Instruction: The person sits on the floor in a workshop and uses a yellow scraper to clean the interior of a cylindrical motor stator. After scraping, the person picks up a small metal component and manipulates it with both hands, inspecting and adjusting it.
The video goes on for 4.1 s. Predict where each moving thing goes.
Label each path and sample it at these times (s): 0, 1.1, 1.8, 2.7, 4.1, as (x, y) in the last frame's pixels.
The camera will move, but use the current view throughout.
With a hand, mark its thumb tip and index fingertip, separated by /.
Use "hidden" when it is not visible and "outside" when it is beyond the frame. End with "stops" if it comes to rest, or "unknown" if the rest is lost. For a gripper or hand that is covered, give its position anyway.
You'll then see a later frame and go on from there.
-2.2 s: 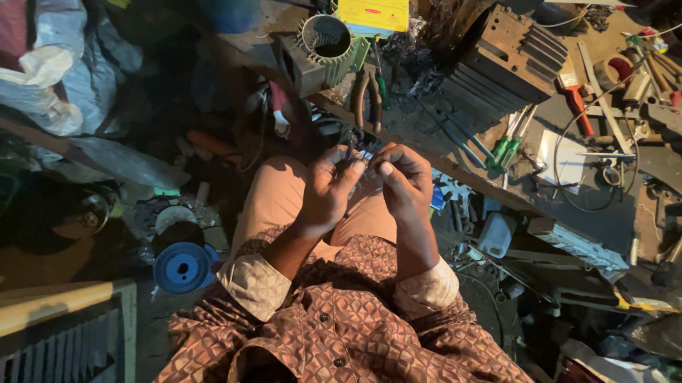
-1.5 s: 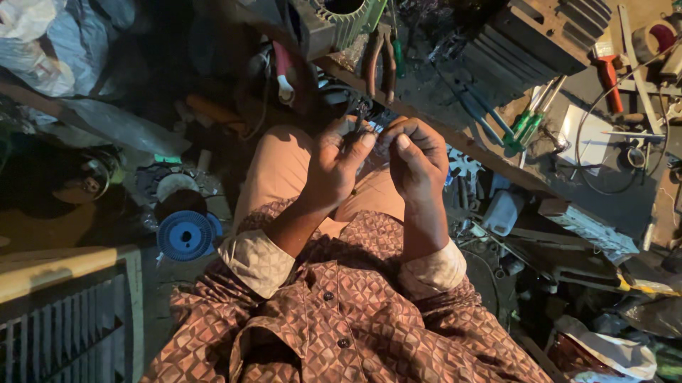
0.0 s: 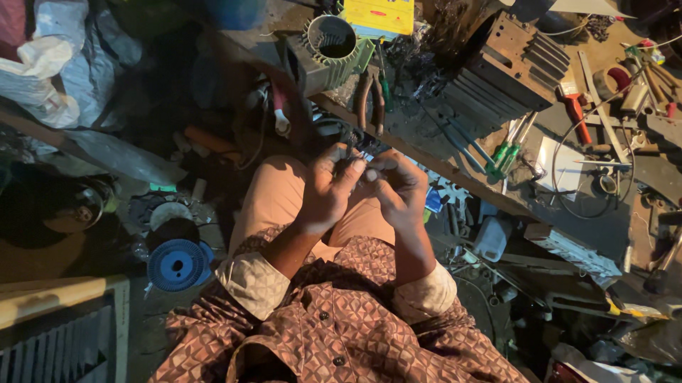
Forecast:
left hand: (360, 161)/(361, 164) (367, 174)/(368, 172) (363, 169)/(367, 166) (366, 170)/(368, 166) (358, 165)/(364, 165)

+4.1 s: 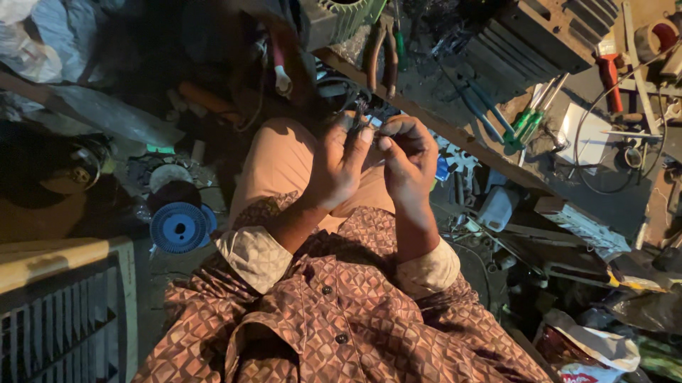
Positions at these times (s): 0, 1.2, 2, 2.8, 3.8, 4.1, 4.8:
small dark bundle of thin wire: (362, 124) (359, 124) (350, 121) (352, 125) (347, 113) stops
left hand: (366, 131)/(372, 130) (361, 128)/(367, 129) (355, 122)/(362, 127) (356, 123)/(361, 127) (352, 114)/(356, 119) stops
right hand: (384, 139)/(388, 134) (378, 136)/(381, 138) (379, 148)/(382, 144) (378, 152)/(384, 136) (388, 138)/(384, 136) stops

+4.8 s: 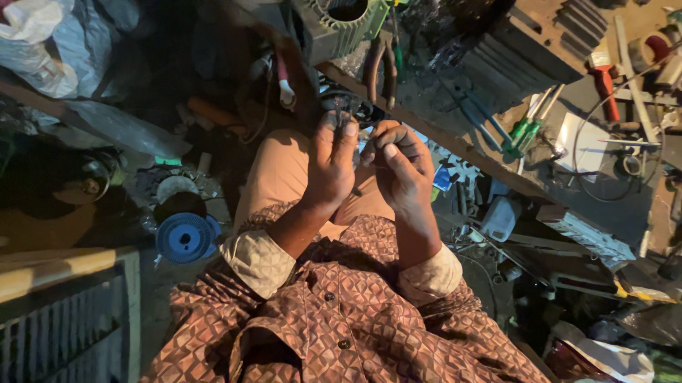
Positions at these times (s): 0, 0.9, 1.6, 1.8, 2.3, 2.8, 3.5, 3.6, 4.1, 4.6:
right hand: (391, 148)/(384, 144) (381, 157)/(381, 143) (376, 152)/(379, 146) (375, 148)/(378, 142) (389, 154)/(388, 134) (382, 153)/(388, 121) (377, 145)/(381, 141) (377, 145)/(382, 143) (378, 147)/(380, 140) (374, 152)/(373, 150)

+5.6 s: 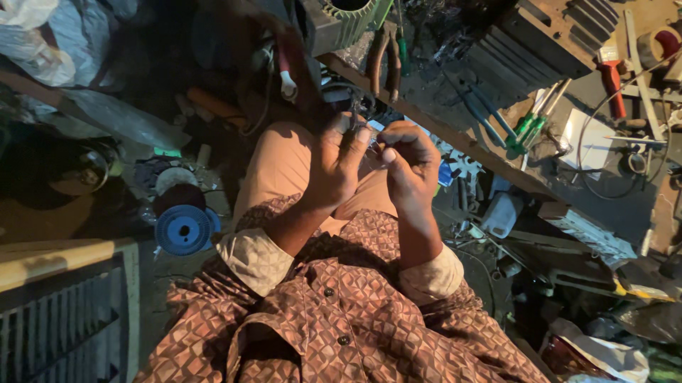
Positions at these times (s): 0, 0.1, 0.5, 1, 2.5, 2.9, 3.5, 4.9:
small dark bundle of thin wire: (358, 124) (359, 126) (360, 126) (360, 125) (362, 127) (365, 129) (369, 133) (367, 135)
left hand: (364, 129)/(368, 134) (365, 131)/(369, 135) (366, 131)/(370, 134) (366, 133)/(371, 134) (365, 133)/(369, 134) (369, 137)/(372, 134) (370, 139)/(374, 136) (369, 146)/(373, 144)
right hand: (385, 152)/(386, 141) (391, 151)/(393, 136) (391, 155)/(393, 141) (386, 155)/(392, 143) (381, 153)/(383, 149) (393, 152)/(396, 138) (389, 140)/(394, 139) (383, 133)/(388, 134)

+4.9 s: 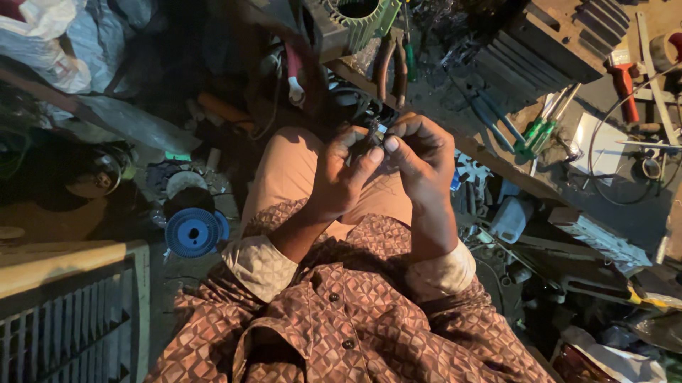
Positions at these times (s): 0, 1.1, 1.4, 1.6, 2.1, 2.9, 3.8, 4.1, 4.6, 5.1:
small dark bundle of thin wire: (374, 140) (364, 136) (363, 132) (365, 131) (367, 133) stops
right hand: (390, 139)/(395, 139) (401, 157)/(398, 147) (414, 167)/(398, 149) (425, 176)/(403, 144) (421, 178)/(400, 137) (418, 186)/(399, 142) (419, 183)/(401, 134) (421, 186)/(402, 144) stops

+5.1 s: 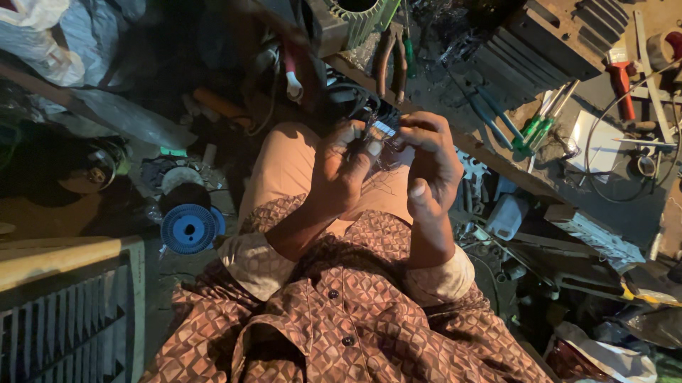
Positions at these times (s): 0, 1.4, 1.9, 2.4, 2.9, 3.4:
small dark bundle of thin wire: (370, 131) (370, 134) (372, 138) (368, 129) (370, 134) (379, 142)
left hand: (376, 144)/(379, 145) (376, 147)/(379, 148) (373, 150)/(376, 143) (365, 131)/(373, 134) (369, 137)/(376, 133) (374, 142)/(381, 134)
right hand: (418, 186)/(404, 134) (413, 183)/(400, 140) (393, 142)/(403, 135) (386, 158)/(393, 157) (403, 170)/(407, 163) (392, 149)/(398, 147)

